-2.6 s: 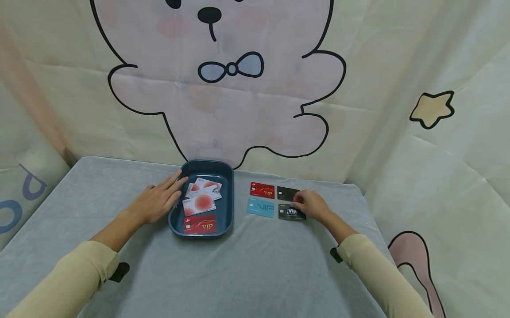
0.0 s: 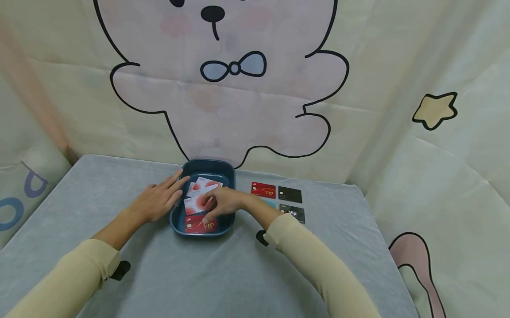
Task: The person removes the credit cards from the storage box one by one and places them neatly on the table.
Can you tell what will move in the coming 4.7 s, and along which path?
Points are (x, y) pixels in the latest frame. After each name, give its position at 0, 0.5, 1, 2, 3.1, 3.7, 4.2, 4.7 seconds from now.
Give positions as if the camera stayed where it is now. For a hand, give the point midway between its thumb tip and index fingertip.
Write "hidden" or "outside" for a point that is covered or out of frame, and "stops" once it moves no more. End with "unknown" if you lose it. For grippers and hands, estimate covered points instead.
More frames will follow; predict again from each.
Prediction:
red VIP card: (201, 224) (201, 225) (201, 226) (202, 225) (212, 212) (238, 205) (257, 213) (260, 228)
right hand: (205, 214) (201, 214) (200, 218) (205, 218) (215, 202) (241, 195) (262, 204) (264, 219)

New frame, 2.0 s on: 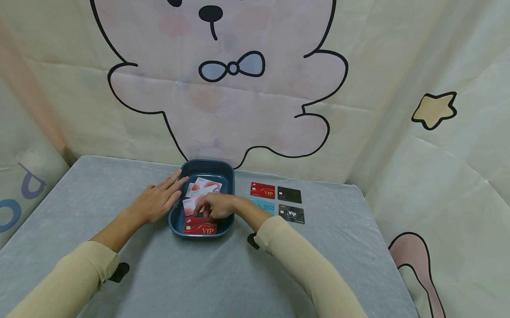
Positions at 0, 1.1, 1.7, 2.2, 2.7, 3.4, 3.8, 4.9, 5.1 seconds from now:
red VIP card: (201, 226) (211, 213) (236, 206) (256, 214) (259, 229) stops
right hand: (203, 219) (214, 203) (240, 196) (261, 205) (263, 220) (265, 221) (265, 220) (234, 189) (225, 190)

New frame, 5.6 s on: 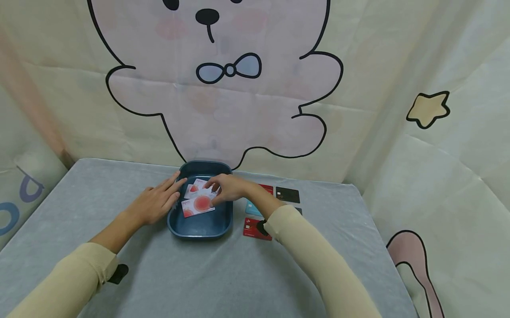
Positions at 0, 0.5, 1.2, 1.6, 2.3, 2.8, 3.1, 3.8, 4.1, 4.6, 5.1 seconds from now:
white card with red circles: (198, 206) (198, 206) (194, 207) (195, 207) (193, 209) (201, 205) (215, 201) (256, 206) (269, 213) (287, 226) (294, 234)
right hand: (210, 197) (204, 199) (198, 202) (198, 200) (202, 200) (211, 194) (224, 188) (266, 195) (281, 204) (299, 217) (308, 227)

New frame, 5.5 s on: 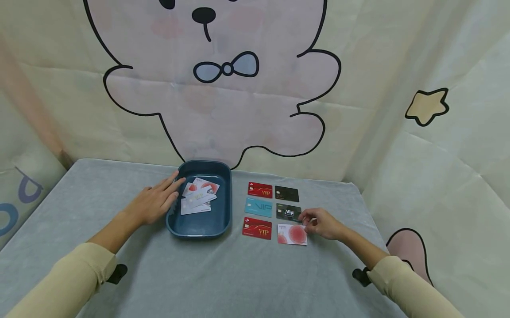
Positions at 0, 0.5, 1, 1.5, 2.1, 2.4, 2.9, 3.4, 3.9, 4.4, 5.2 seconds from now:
right hand: (306, 227) (305, 226) (302, 216) (301, 214) (299, 201) (298, 202) (297, 198) (281, 180) (248, 174) (223, 178) (209, 183)

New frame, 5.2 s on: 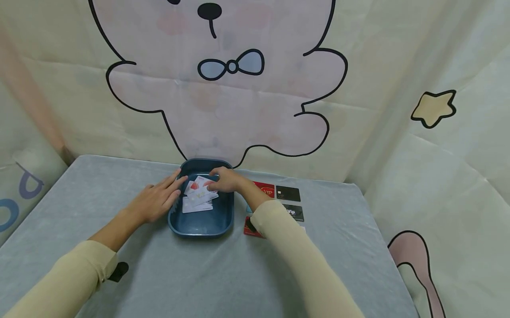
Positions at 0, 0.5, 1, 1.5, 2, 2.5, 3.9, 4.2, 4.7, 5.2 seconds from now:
white VIP card: (202, 196) (202, 196) (198, 197) (196, 198) (195, 196) (202, 196) (258, 239) (260, 247) (262, 249) (262, 252)
right hand: (211, 182) (209, 184) (202, 188) (203, 189) (205, 190) (212, 187) (267, 232) (271, 241) (271, 244) (271, 246)

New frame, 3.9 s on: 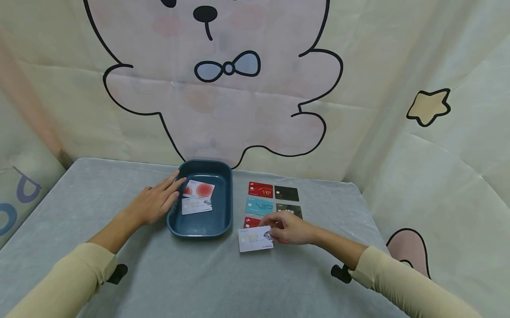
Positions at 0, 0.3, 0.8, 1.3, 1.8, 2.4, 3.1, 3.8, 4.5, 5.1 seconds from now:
white VIP card: (256, 238) (258, 247) (260, 249) (260, 252) (255, 251) stops
right hand: (266, 232) (269, 241) (269, 244) (270, 246) (271, 241) (256, 191) (226, 173) (211, 177) (208, 181) (204, 180)

